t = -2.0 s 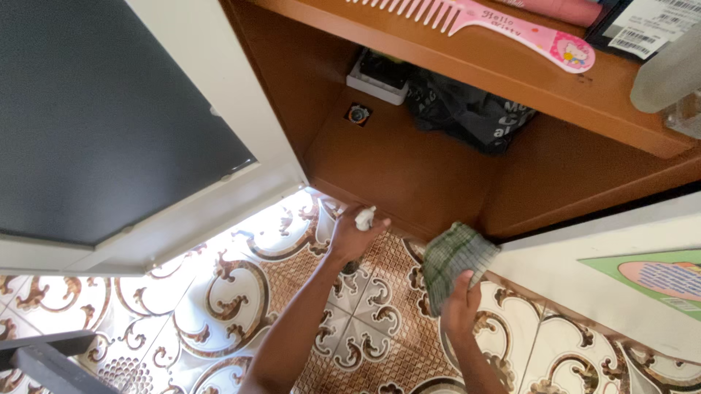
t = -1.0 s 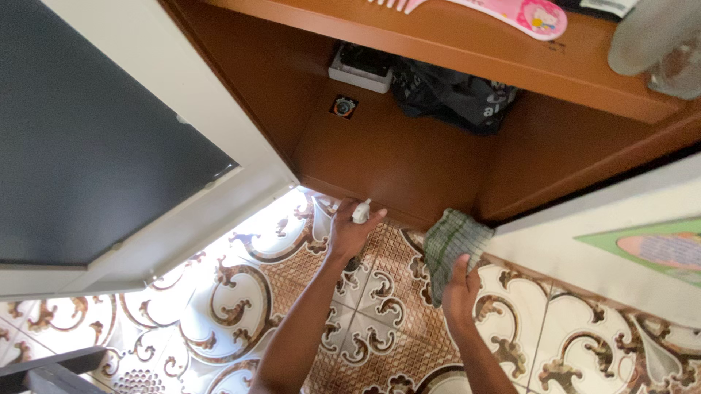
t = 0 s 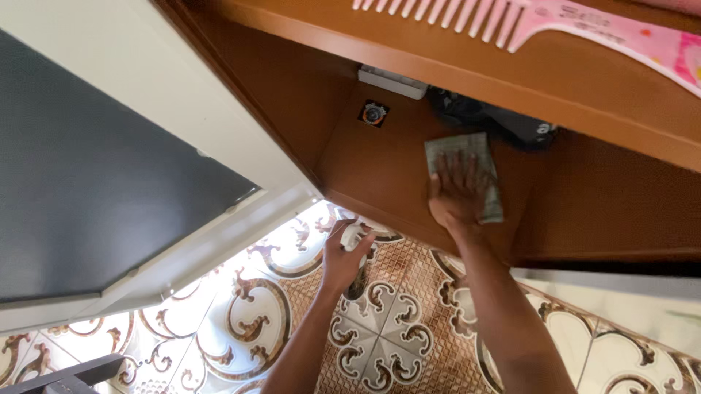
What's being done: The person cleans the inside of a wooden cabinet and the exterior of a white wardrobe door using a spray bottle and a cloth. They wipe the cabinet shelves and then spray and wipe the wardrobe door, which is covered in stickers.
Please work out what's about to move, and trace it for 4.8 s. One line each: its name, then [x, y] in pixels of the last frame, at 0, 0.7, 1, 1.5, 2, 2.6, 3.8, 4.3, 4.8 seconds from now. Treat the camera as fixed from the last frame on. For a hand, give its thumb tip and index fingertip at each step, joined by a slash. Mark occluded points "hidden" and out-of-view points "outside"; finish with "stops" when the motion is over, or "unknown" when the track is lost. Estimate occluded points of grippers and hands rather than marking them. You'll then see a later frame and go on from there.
black spray bottle with white trigger: [353, 260] [351, 242] [349, 242] [332, 240] [330, 240] [315, 251] [324, 259] [351, 268] [355, 273]
green checked cloth: [464, 175] [478, 210] [488, 175] [386, 157] [394, 118] [396, 170] [351, 172] [468, 185] [491, 210]
left hand: [372, 235]/[367, 230] [370, 219]/[360, 206] [369, 222]/[361, 210] [350, 218]/[337, 204] [348, 215]/[337, 206] [333, 229]/[321, 214] [343, 237]/[330, 223] [373, 248]/[365, 233] [381, 256]/[375, 245]
right hand: [434, 175]/[445, 155] [446, 212]/[459, 186] [457, 172]/[471, 149] [362, 175]/[357, 152] [367, 133]/[369, 105] [366, 180]/[372, 155] [326, 197]/[321, 181] [438, 190]/[446, 167] [461, 208]/[482, 187]

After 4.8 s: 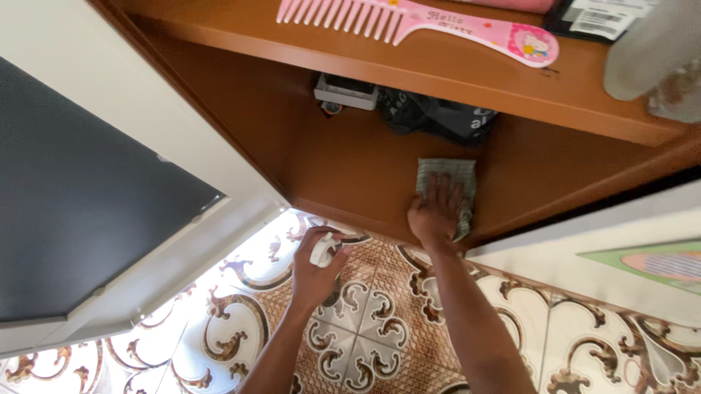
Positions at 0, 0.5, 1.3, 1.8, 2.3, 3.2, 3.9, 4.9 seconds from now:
black spray bottle with white trigger: [325, 268] [318, 247] [309, 246] [268, 264] [266, 281] [321, 324] [285, 340] [300, 355]
green checked cloth: [446, 193] [447, 158] [436, 172] [413, 150] [341, 170] [456, 248] [346, 210] [418, 248]
left hand: [348, 248]/[340, 239] [332, 236]/[324, 225] [327, 233]/[322, 225] [291, 243]/[286, 236] [292, 254]/[284, 248] [343, 290]/[338, 277] [312, 301]/[301, 288] [332, 305]/[325, 290]
right hand: [419, 194]/[435, 173] [420, 149]/[435, 127] [406, 174]/[422, 151] [382, 151]/[396, 126] [313, 181]/[319, 157] [431, 269]/[434, 242] [328, 234]/[316, 209] [428, 260]/[426, 236]

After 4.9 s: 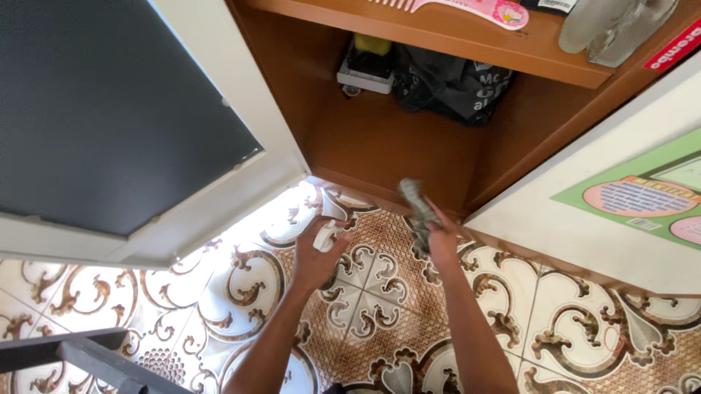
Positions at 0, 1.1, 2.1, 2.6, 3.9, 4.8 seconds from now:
green checked cloth: [421, 213] outside hidden hidden hidden hidden

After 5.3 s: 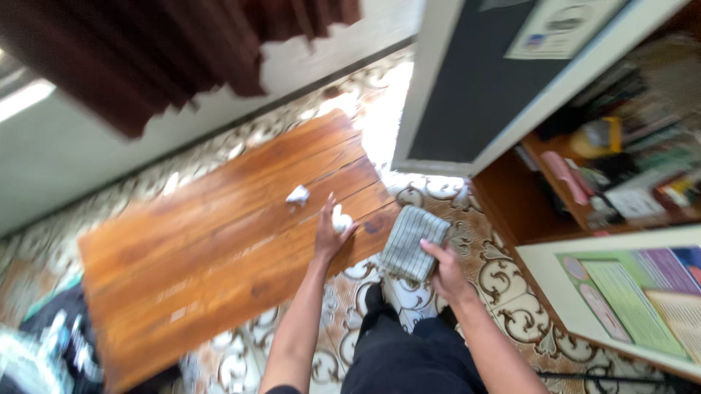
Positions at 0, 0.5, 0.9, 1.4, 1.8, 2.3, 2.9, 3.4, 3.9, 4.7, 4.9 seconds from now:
black spray bottle with white trigger: [341, 223] [347, 231] [471, 285] outside outside outside outside outside outside outside outside
green checked cloth: [414, 243] [442, 268] [536, 314] outside outside outside outside outside outside outside outside
left hand: [360, 224]/[331, 195] [360, 223]/[352, 208] [490, 290]/[491, 262] outside outside outside outside outside outside outside outside
right hand: [422, 242]/[416, 224] [454, 267]/[445, 255] [556, 324]/[548, 308] outside outside outside outside outside outside outside outside

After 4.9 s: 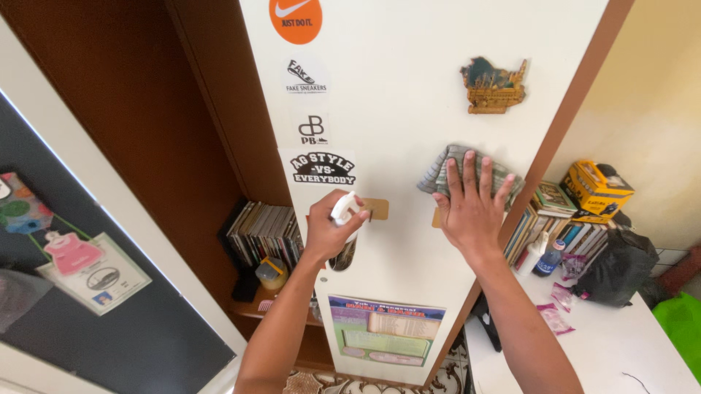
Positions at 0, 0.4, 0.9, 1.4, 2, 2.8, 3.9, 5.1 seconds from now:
black spray bottle with white trigger: [343, 234] [316, 229] [291, 228] [291, 220] [292, 213] [253, 178] [206, 141] [175, 89]
green checked cloth: [469, 178] [448, 157] [365, 150] [432, 132] [397, 173] [310, 91] [275, 6] outside
left hand: [367, 213]/[360, 206] [338, 215]/[334, 204] [308, 214]/[305, 205] [295, 185]/[309, 187] [296, 174]/[309, 179] [255, 125]/[271, 132] [214, 85]/[226, 95] [171, 15]/[189, 29]
right hand: [437, 196]/[452, 161] [415, 163]/[436, 131] [335, 164]/[337, 134] [402, 142]/[413, 106] [365, 189]/[363, 160] [283, 108]/[272, 65] [246, 29]/outside [224, 18]/outside

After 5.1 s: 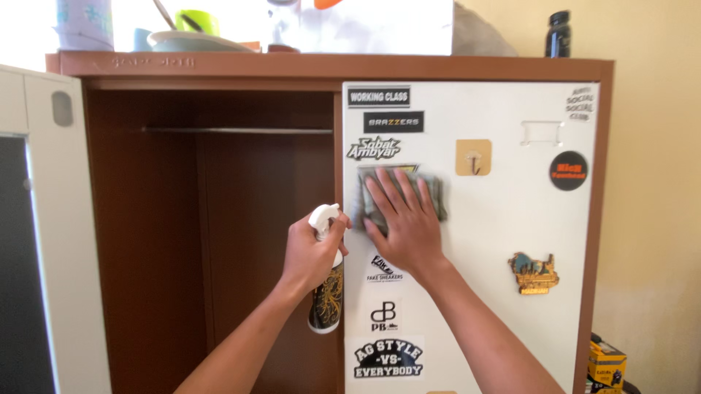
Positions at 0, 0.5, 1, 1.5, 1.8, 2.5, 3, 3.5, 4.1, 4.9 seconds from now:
black spray bottle with white trigger: [326, 274] [319, 267] [332, 241] [354, 233] [342, 248] [333, 257] [318, 261] [335, 271] [348, 273] [352, 278]
green checked cloth: [399, 200] [415, 107] [422, 217] [475, 256] [472, 258] [457, 250] [425, 123] [414, 219] [430, 175] [426, 234]
left hand: [346, 218]/[349, 227] [343, 213]/[344, 218] [360, 186]/[360, 191] [390, 179]/[380, 189] [384, 194]/[370, 207] [366, 204]/[356, 216] [350, 210]/[340, 227] [364, 221]/[357, 234] [375, 221]/[369, 234] [374, 223]/[372, 233]
right hand: [369, 221]/[371, 180] [381, 118]/[398, 71] [390, 238]/[401, 197] [442, 274]/[456, 237] [440, 275]/[454, 239] [423, 267]/[434, 229] [391, 137]/[398, 96] [380, 239]/[386, 201] [397, 194]/[405, 155] [393, 256]/[401, 216]

